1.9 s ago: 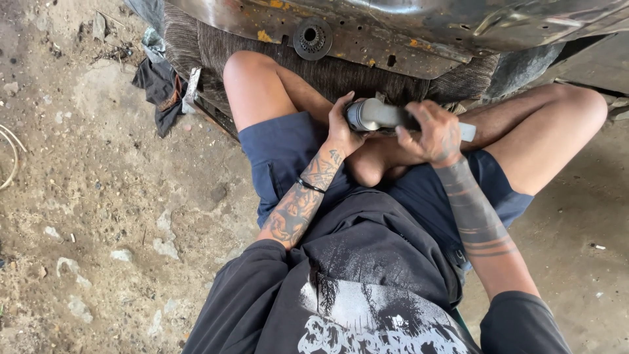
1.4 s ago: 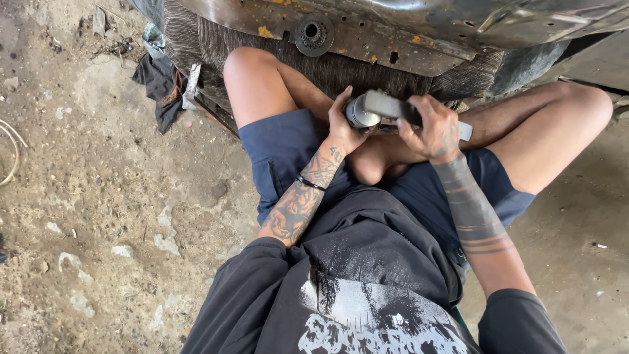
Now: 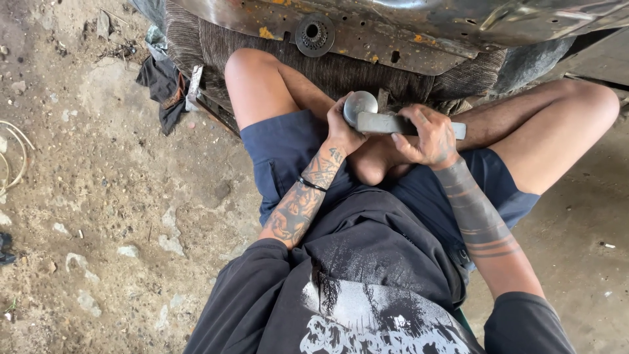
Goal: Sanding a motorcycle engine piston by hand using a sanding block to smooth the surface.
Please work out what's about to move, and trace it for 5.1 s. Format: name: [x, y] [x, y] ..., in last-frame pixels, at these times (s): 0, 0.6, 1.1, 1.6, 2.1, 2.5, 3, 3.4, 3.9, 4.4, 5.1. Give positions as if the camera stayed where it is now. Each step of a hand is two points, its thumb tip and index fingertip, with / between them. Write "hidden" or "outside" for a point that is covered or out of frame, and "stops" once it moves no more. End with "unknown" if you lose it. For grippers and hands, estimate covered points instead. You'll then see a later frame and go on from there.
silver engine piston: [360, 107] [364, 109] [365, 114] [367, 115] [371, 116] [370, 117] [368, 116] [367, 113] [367, 113] [360, 107] [363, 113]
long gray sanding block: [409, 126] [410, 123] [413, 117] [413, 115] [411, 122] [411, 121] [414, 117] [413, 122] [419, 112] [416, 114] [414, 114]
left hand: [351, 92]/[356, 104] [355, 91]/[350, 105] [358, 91]/[357, 100] [360, 93]/[364, 98] [365, 93]/[373, 96] [371, 93]/[376, 99] [361, 92]/[362, 96] [359, 91]/[366, 98] [357, 89]/[362, 99] [350, 86]/[358, 95] [357, 86]/[360, 99]
right hand: [393, 136]/[398, 113] [395, 133]/[401, 111] [401, 125]/[407, 105] [398, 122]/[408, 101] [397, 132]/[404, 110] [397, 131]/[408, 101] [400, 125]/[408, 105] [399, 129]/[407, 108] [405, 118]/[415, 99] [402, 120]/[411, 102] [398, 120]/[406, 101]

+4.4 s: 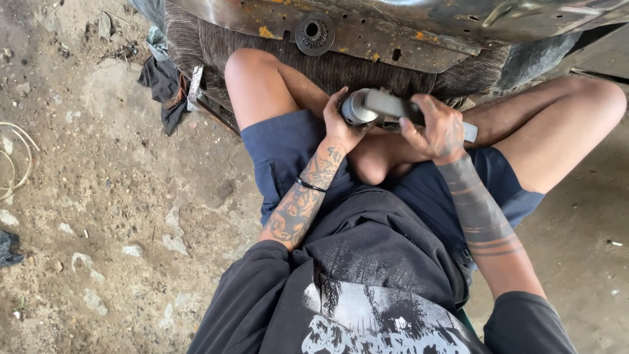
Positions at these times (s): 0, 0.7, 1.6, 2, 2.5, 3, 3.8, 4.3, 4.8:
silver engine piston: [360, 107] [363, 114] [362, 108] [366, 116] [372, 121] [360, 112] [370, 117] [371, 123] [372, 117]
long gray sanding block: [416, 114] [414, 114] [410, 122] [413, 122] [414, 119] [414, 117] [413, 125] [415, 120] [410, 128]
left hand: [349, 86]/[358, 96] [356, 86]/[360, 100] [346, 88]/[357, 96] [354, 88]/[369, 97] [362, 92]/[372, 99] [345, 87]/[364, 94] [359, 90]/[375, 96] stops
right hand: [402, 121]/[411, 102] [398, 121]/[406, 101] [397, 130]/[404, 109] [401, 131]/[406, 110] [402, 127]/[409, 106] [404, 123]/[411, 103] [399, 134]/[405, 112] [404, 129]/[410, 107] [396, 140]/[401, 117]

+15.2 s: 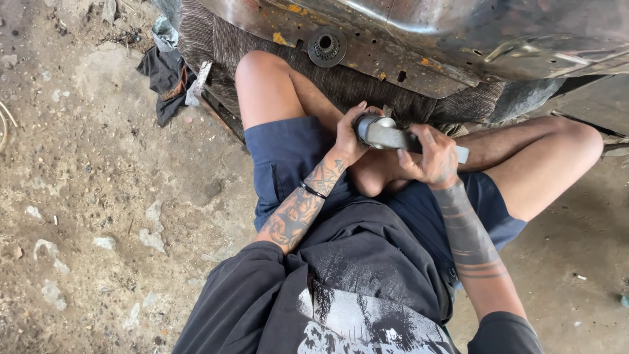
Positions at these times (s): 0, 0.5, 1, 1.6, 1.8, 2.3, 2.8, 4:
long gray sanding block: [415, 143] [412, 144] [419, 138] [413, 143] [421, 138] [415, 141] [412, 143] [437, 116]
left hand: [362, 103]/[383, 114] [363, 102]/[383, 115] [363, 102]/[382, 114] [364, 103]/[385, 115] [364, 102]/[381, 113] [365, 101]/[385, 114] [365, 102]/[386, 114] [351, 98]/[358, 109]
right hand: [400, 153]/[409, 130] [397, 152]/[405, 131] [405, 146]/[415, 125] [396, 151]/[407, 130] [406, 144]/[419, 124] [401, 150]/[411, 128] [395, 149]/[406, 128] [432, 130]/[449, 113]

